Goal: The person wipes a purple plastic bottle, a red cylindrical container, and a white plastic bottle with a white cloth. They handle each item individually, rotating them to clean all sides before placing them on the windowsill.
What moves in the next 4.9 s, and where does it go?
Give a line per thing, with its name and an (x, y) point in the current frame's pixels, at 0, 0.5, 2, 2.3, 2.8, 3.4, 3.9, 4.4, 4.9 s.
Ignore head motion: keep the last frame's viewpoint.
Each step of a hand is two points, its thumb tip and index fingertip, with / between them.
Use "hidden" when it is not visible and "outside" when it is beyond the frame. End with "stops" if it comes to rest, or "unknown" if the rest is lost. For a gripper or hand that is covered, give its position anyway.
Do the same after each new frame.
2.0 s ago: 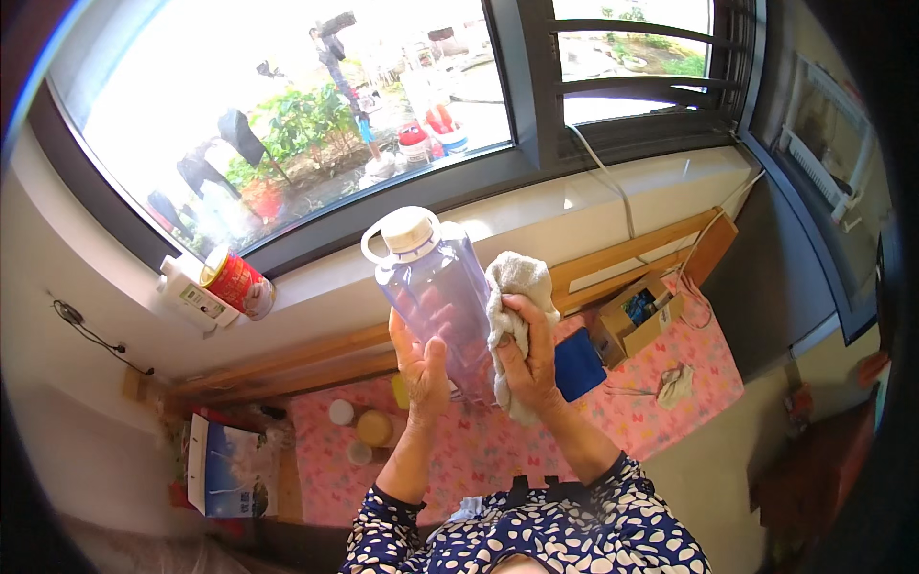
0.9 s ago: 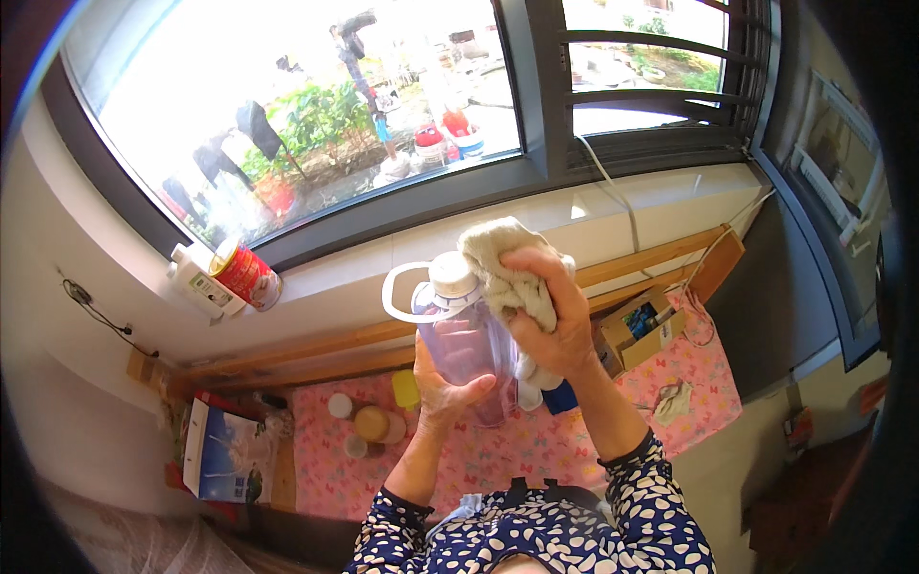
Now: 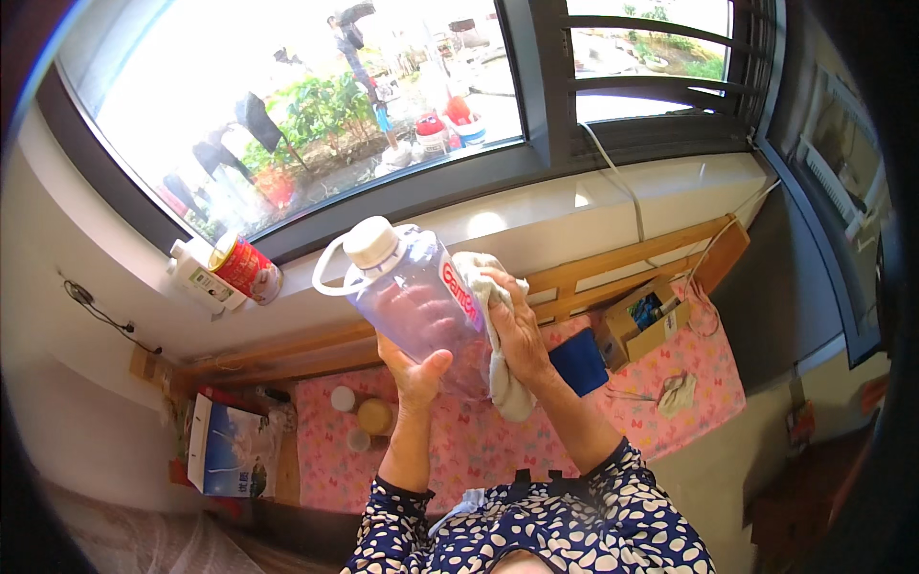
translucent purple plastic bottle: (422, 304) (433, 309) (428, 307) (452, 321) (470, 348) (457, 336) (433, 313) (407, 315) (409, 355)
white cloth: (497, 323) (502, 321) (517, 339) (524, 313) (490, 283) (488, 272) (483, 315) (485, 346) (419, 298)
left hand: (449, 352)/(392, 282) (456, 355)/(407, 284) (438, 335)/(395, 293) (482, 367)/(435, 305) (493, 388)/(452, 323) (486, 373)/(436, 311) (461, 346)/(413, 301) (420, 350)/(390, 299) (438, 389)/(400, 333)
right hand: (494, 295)/(482, 273) (506, 316)/(503, 284) (513, 348)/(519, 320) (512, 336)/(514, 297) (496, 277)/(477, 246) (497, 274)/(486, 240) (483, 264)/(461, 257) (495, 335)/(495, 313) (422, 302)/(413, 267)

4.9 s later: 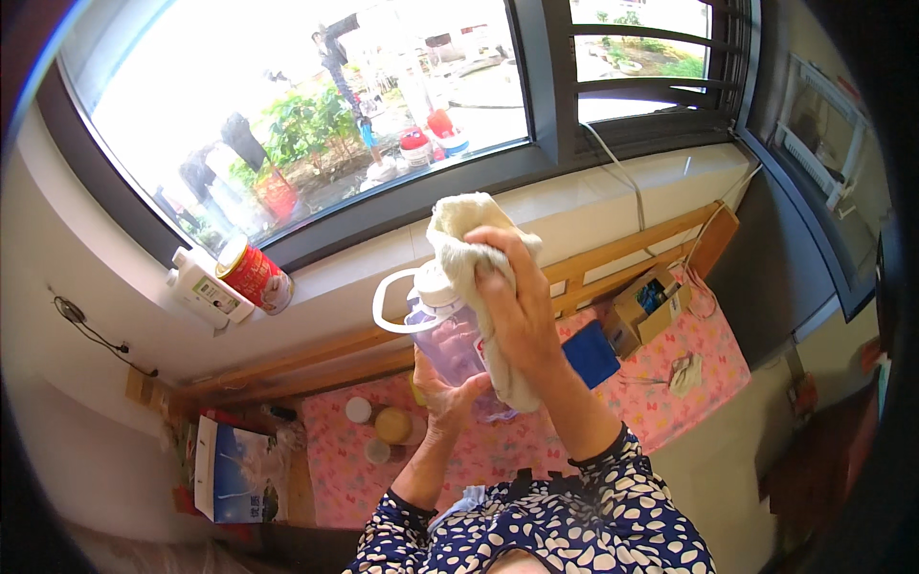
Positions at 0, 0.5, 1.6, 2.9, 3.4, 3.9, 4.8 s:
translucent purple plastic bottle: (455, 342) (438, 342) (430, 321) (480, 360) (432, 337) (425, 330) (450, 351)
white cloth: (481, 273) (472, 302) (503, 311) (504, 306) (487, 328) (482, 328) (493, 316)
left hand: (491, 371)/(441, 321) (461, 373)/(418, 320) (477, 362)/(436, 312) (489, 406)/(467, 337) (463, 375)/(435, 321) (427, 364)/(408, 299) (452, 393)/(443, 322)
right hand: (486, 275)/(473, 243) (470, 288)/(463, 258) (479, 348)/(489, 307) (514, 273)/(494, 300) (474, 364)/(471, 321) (487, 300)/(467, 289) (490, 270)/(457, 287)

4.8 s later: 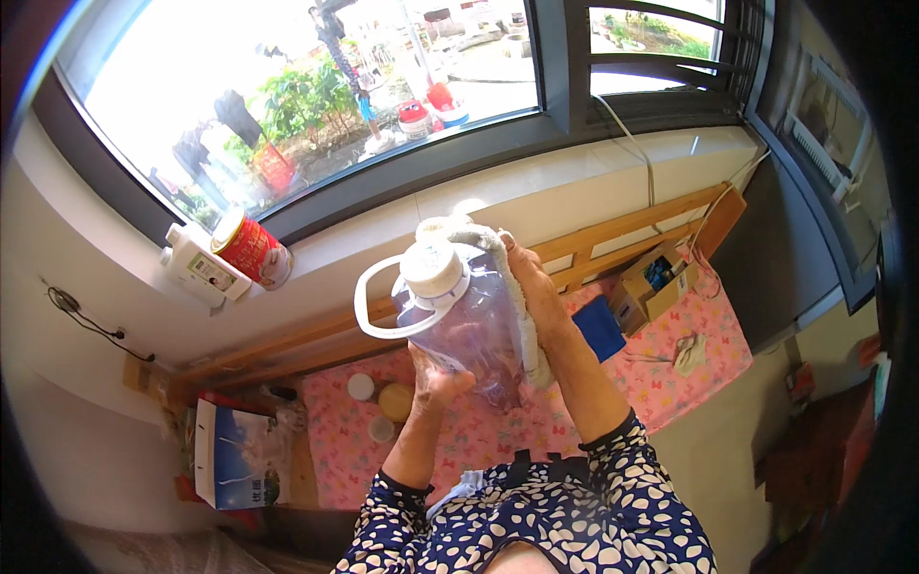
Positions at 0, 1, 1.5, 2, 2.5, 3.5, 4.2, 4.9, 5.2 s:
translucent purple plastic bottle: (462, 324) (433, 271) (429, 261) (458, 229) (488, 107) (556, 86) (552, 101) stops
white cloth: (508, 287) (491, 241) (486, 310) (525, 242) (606, 281) (614, 303) (544, 331) (497, 301) (414, 291)
red can with yellow lid: (253, 250) (253, 250) (253, 250) (253, 250) (253, 250) (253, 250) (244, 247) (307, 252) (407, 285)
left hand: (466, 369)/(453, 294) (453, 281)/(417, 255) (434, 275)/(411, 257) (482, 240)/(434, 226) (516, 110)/(445, 98) (573, 102)/(495, 73) (275, 243)/(229, 277) (345, 265)/(280, 255) (434, 310)/(365, 272)
right hand: (506, 238)/(469, 256) (469, 251)/(481, 207) (474, 344)/(472, 315) (510, 286)/(514, 239) (599, 283)/(596, 255) (616, 304)/(615, 285) (543, 327)/(543, 309) (503, 292)/(510, 275) (434, 318)/(396, 297)

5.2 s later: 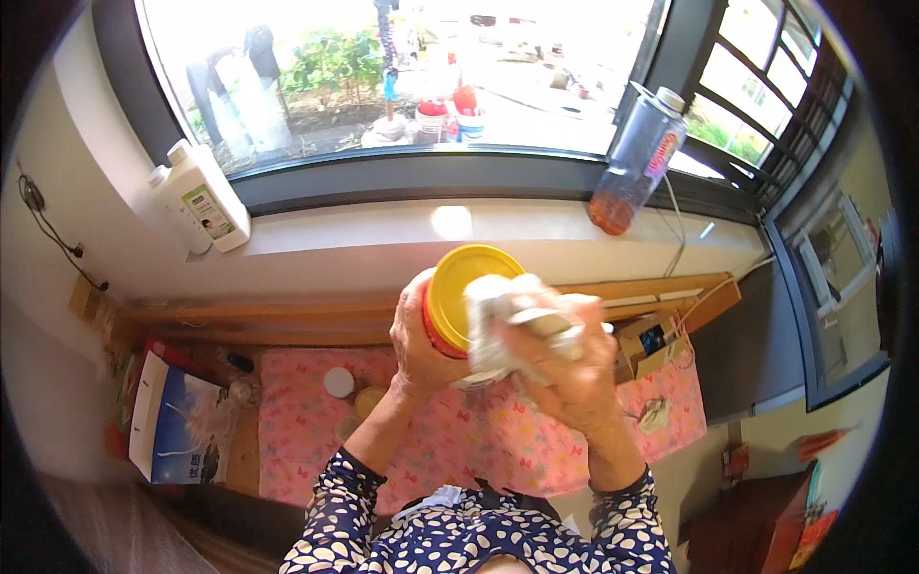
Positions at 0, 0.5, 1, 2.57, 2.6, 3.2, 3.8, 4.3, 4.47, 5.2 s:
white cloth: (514, 323) (573, 322) (528, 395) (536, 362) (534, 365) (559, 327) (525, 390) (543, 306) (547, 326) (550, 348)
red can with yellow lid: (468, 303) (528, 358) (547, 340) (499, 383) (496, 383) (510, 362) (480, 328) (488, 364) (475, 348) (482, 359)
left hand: (487, 336)/(423, 274) (546, 389)/(506, 327) (544, 408)/(534, 353) (532, 406)/(494, 339) (531, 407)/(494, 340) (535, 405)/(491, 332) (496, 359)/(478, 324) (461, 385)/(456, 326) (434, 360)/(447, 313) (438, 388)/(446, 324)
right hand: (520, 354)/(503, 327) (566, 320)/(562, 285) (541, 426)/(520, 424) (533, 407)/(523, 383) (534, 413)/(523, 392) (560, 320)/(545, 310) (515, 415)/(510, 395) (543, 309)/(526, 288) (536, 351)/(535, 304) (551, 353)/(539, 333)

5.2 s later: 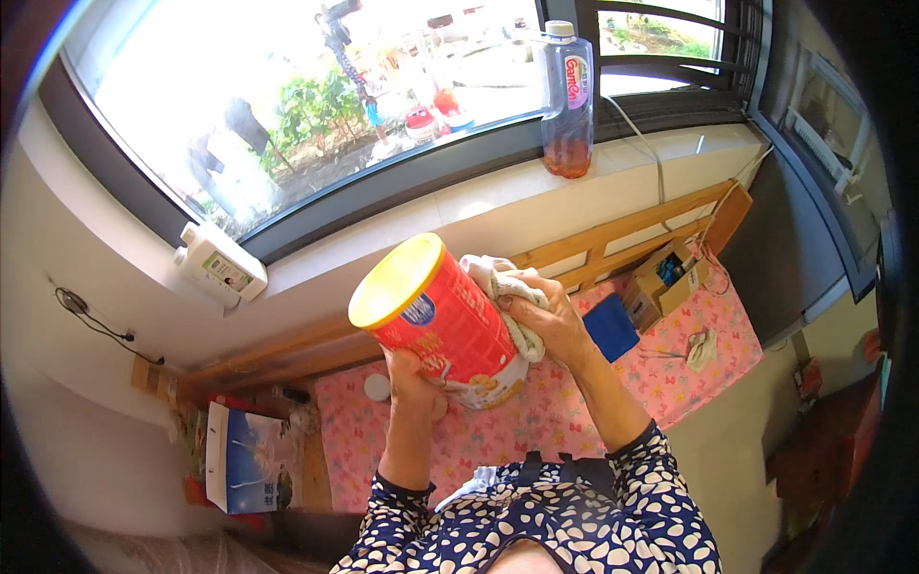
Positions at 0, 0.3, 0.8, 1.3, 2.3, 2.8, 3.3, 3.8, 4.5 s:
white cloth: (505, 298) (504, 299) (485, 289) (509, 275) (487, 271) (500, 319) (508, 316) (492, 286) (511, 288)
red can with yellow lid: (441, 323) (439, 322) (450, 328) (453, 302) (441, 318) (418, 308) (425, 314) (452, 325) (459, 312)
left hand: (397, 353)/(409, 302) (401, 346)/(413, 301) (436, 359)/(432, 310) (435, 312)/(403, 287) (420, 358)/(421, 299) (400, 345)/(407, 294) (396, 346)/(408, 303) (440, 355)/(436, 309) (462, 332)/(422, 293)
right hand: (505, 303)/(491, 287) (507, 323)/(494, 291) (483, 320)/(473, 282) (495, 291)/(496, 258) (479, 284)/(466, 251) (493, 340)/(487, 305) (501, 337)/(498, 302) (486, 312)/(482, 269) (499, 307)/(501, 269)

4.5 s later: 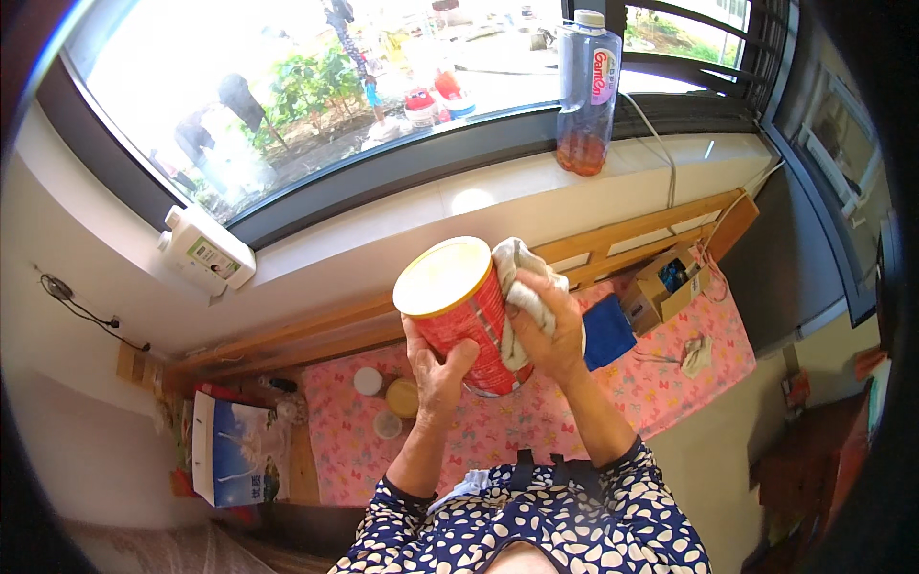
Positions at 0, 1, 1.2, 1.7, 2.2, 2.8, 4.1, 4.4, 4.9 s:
white cloth: (523, 294) (511, 313) (519, 357) (545, 313) (529, 356) (541, 371) (524, 400) (536, 402) (537, 373)
red can with yellow lid: (464, 316) (456, 338) (452, 329) (486, 347) (484, 331) (456, 337) (461, 392) (442, 396) (456, 402)
left hand: (468, 339)/(423, 293) (415, 356)/(439, 306) (411, 351)/(445, 306) (452, 355)/(468, 309) (470, 344)/(467, 303) (446, 340)/(428, 306) (430, 392)/(465, 351) (387, 392)/(449, 354) (402, 396)/(465, 357)
right hand: (508, 314)/(513, 274) (507, 349)/(494, 299) (513, 397)/(497, 359) (536, 342)/(522, 286) (523, 392)/(508, 360) (535, 399)/(526, 363) (536, 402)/(521, 328) (537, 366)/(549, 330) (540, 348)/(541, 321)

